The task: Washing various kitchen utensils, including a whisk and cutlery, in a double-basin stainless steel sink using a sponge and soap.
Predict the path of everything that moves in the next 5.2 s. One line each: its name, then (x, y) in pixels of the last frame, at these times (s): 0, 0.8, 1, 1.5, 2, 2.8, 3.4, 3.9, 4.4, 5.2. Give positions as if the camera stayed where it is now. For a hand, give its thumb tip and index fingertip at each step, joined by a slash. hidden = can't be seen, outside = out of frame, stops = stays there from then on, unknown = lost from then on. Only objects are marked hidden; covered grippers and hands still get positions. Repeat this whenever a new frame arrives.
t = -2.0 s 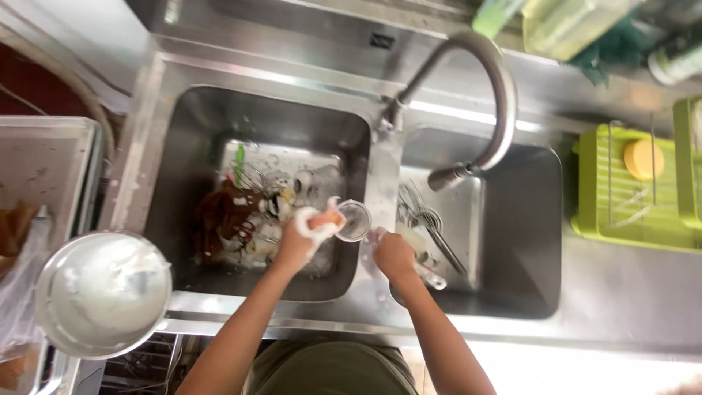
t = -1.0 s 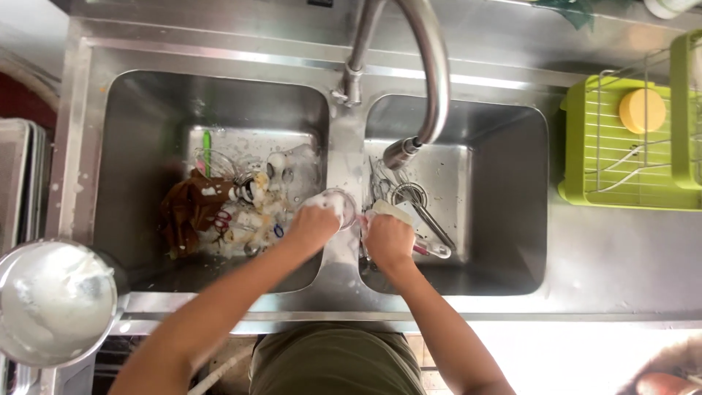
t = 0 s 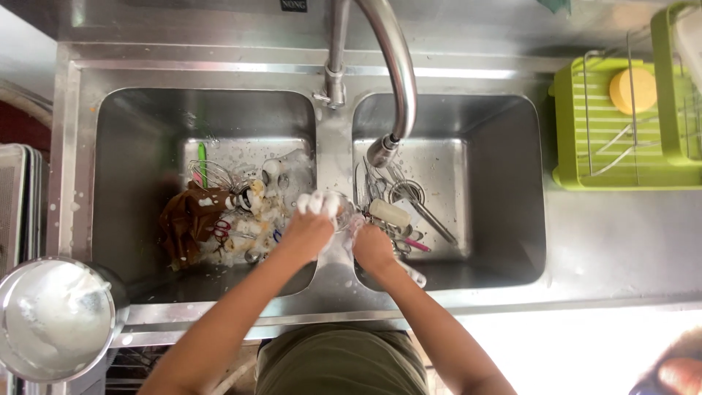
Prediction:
small metal mesh strainer: (344, 214) (334, 213) (333, 206) (330, 214) (390, 194) hidden hidden hidden hidden hidden
soapy orange sponge: (319, 205) (315, 205) (318, 204) (317, 211) (114, 254) (130, 312) hidden hidden (121, 317) (223, 215)
metal spoons: hidden hidden hidden hidden hidden (284, 178) (284, 178) (279, 173) (269, 168) (264, 214)
left hand: (326, 223)/(323, 220) (323, 225)/(314, 226) (330, 225)/(326, 224) (326, 217)/(321, 216) (170, 265)/(154, 264) (130, 317)/(127, 306) unknown
right hand: (353, 231)/(357, 229) (343, 224)/(348, 225) (343, 224)/(348, 224) (340, 225)/(345, 225) (404, 217)/(408, 217) (311, 184)/(318, 184) (303, 182)/(310, 182) (272, 176)/(277, 171) (266, 170)/(272, 179) (256, 225)/(250, 224)

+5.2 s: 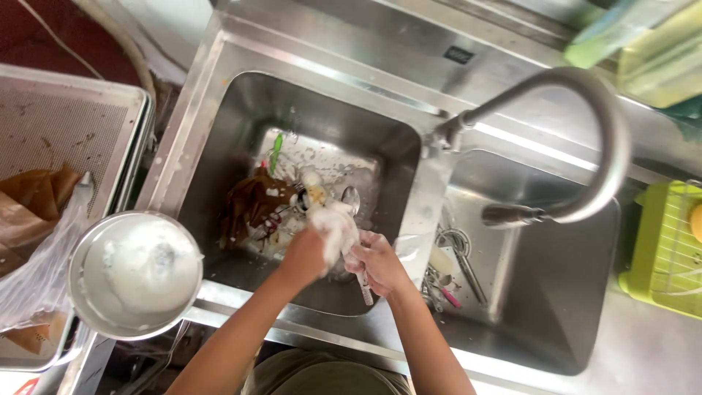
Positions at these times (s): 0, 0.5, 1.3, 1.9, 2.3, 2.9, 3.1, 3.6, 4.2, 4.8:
soapy orange sponge: (332, 228) (373, 244) (345, 218) (349, 220) (369, 226) (178, 246) (171, 259) (167, 263) hidden hidden
metal spoons: (356, 236) (381, 244) (348, 250) (358, 241) (371, 245) (413, 242) (425, 241) (452, 239) (520, 230) (517, 253)
metal faucet lever: (432, 145) (432, 145) (432, 145) (432, 145) (432, 145) (432, 145) (432, 145) (448, 144) (439, 138) (439, 138)
left hand: (335, 235)/(336, 227) (379, 240)/(370, 227) (358, 222)/(350, 225) (371, 225)/(365, 223) (388, 240)/(383, 223) (313, 211)/(301, 200) (296, 213)/(286, 209) (451, 141)/(441, 136) (438, 155)/(430, 149) (526, 200)/(535, 210)
right hand: (349, 245)/(345, 242) (378, 255)/(373, 253) (356, 258)/(355, 264) (364, 257)/(358, 264) (378, 258)/(371, 258) (422, 283)/(424, 280) (410, 281)/(413, 280) (451, 237)/(441, 239) (532, 209)/(511, 211) (516, 240)/(501, 245)

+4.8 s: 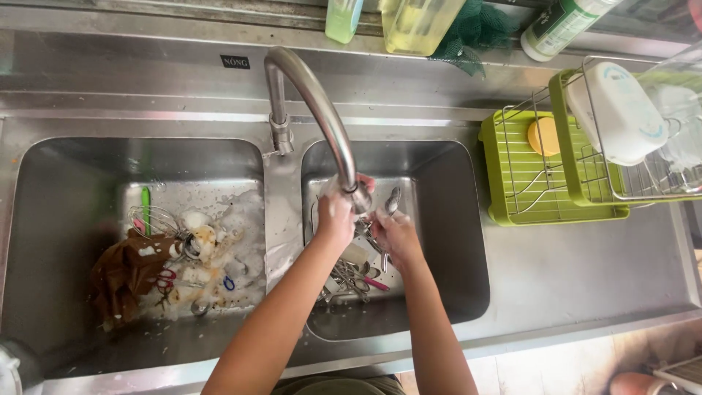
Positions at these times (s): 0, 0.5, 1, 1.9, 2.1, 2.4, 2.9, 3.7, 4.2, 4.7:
metal spoons: (389, 219) (383, 230) (367, 229) (366, 208) (376, 211) (368, 203) (367, 211) (373, 188) (334, 190) (361, 210)
left hand: (351, 175)/(365, 180) (382, 170)/(384, 168) (404, 157)/(395, 164) (373, 207)/(373, 201) (374, 166)/(368, 165) (370, 139)/(363, 150) (360, 185)/(359, 182) (353, 143)/(359, 150) (343, 173)/(339, 173) (356, 165)/(361, 168)
right hand: (379, 209)/(370, 220) (377, 210)/(374, 208) (360, 198)/(358, 194) (350, 187)/(353, 186) (371, 163)/(353, 163) (363, 184)/(358, 184) (365, 191)/(362, 198) (370, 181)/(362, 185) (352, 206)/(348, 196) (359, 191)/(356, 184)

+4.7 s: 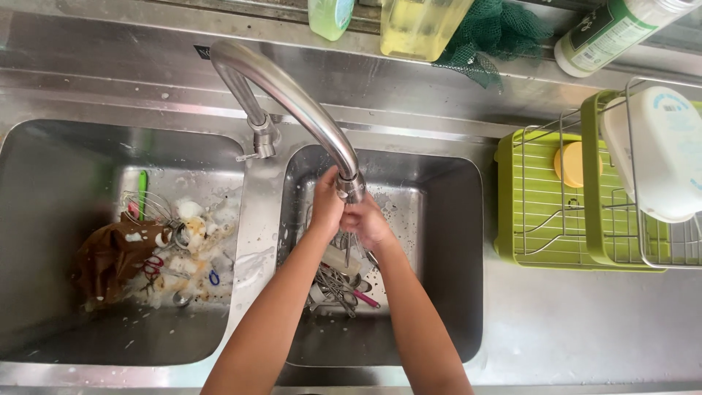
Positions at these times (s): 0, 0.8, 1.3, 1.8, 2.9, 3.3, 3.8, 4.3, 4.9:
metal spoons: (349, 225) (345, 235) (367, 211) (357, 217) (353, 218) hidden hidden hidden (344, 218)
left hand: (349, 177)/(355, 180) (351, 201)/(354, 199) (366, 186)/(366, 180) (360, 181)/(368, 177) (357, 169)/(362, 165) (345, 190)/(354, 195) (361, 177)/(366, 189) (348, 186)/(355, 185) (348, 212)/(351, 208)
right hand: (349, 204)/(348, 196) (336, 189)/(336, 191) (364, 163)/(354, 165) (347, 182)/(339, 179) (347, 180)/(349, 169) (358, 189)/(338, 188) (362, 190)/(343, 187) (363, 181)/(341, 187) (339, 202)/(353, 192)

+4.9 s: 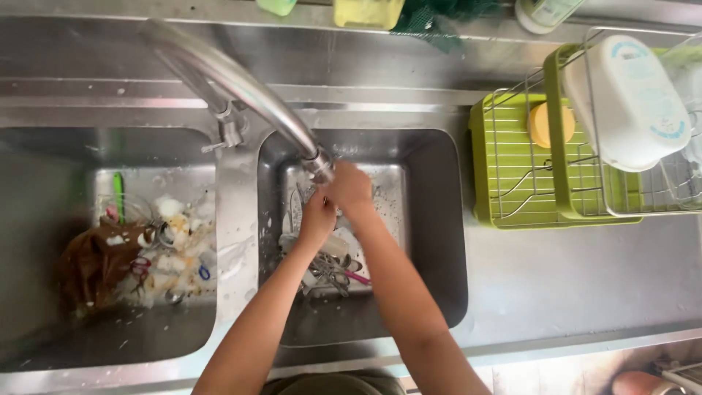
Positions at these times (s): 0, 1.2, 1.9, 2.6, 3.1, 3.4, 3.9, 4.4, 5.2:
metal spoons: (327, 200) (335, 224) (336, 220) (338, 227) (349, 226) (359, 223) (346, 201) (349, 203) (352, 212)
left hand: (330, 193)/(333, 188) (346, 181)/(343, 179) (326, 197)/(334, 204) (326, 176)/(330, 178) (330, 170)/(335, 175) (346, 172)/(330, 160) (344, 167)/(345, 160) (349, 152)/(346, 146) (340, 161)/(337, 156)
right hand: (320, 184)/(333, 172) (341, 171)/(334, 171) (326, 187)/(319, 168) (324, 187)/(317, 168) (335, 165)/(322, 163) (342, 154)/(319, 160) (335, 190)/(332, 187) (340, 163)/(330, 161) (341, 166)/(340, 191)

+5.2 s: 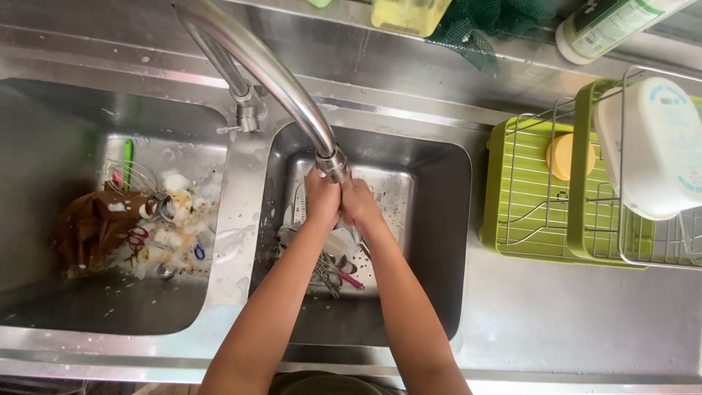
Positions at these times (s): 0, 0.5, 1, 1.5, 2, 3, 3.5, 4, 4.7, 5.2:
small metal mesh strainer: hidden hidden (295, 241) (309, 226) (336, 203) (342, 194) (317, 193) (309, 163) (344, 191) (345, 181)
metal spoons: (349, 219) (363, 191) (492, 272) (630, 241) (605, 215) stops
left hand: (346, 164)/(344, 158) (354, 173)/(354, 170) (324, 260)/(322, 265) (332, 252)/(336, 252) (347, 232)/(357, 235) (353, 189)/(351, 188) (310, 151)/(308, 153) (299, 144)/(304, 143) (332, 169)/(336, 179) (327, 165)/(326, 171)
right hand: (346, 169)/(342, 193) (346, 192)/(341, 192) (492, 292)/(491, 281) (590, 247)/(597, 236) (380, 266)/(379, 266) (360, 248)/(362, 265) (345, 207)/(335, 219) (338, 175)/(336, 185) (359, 205)/(359, 218) (358, 195)/(360, 203)

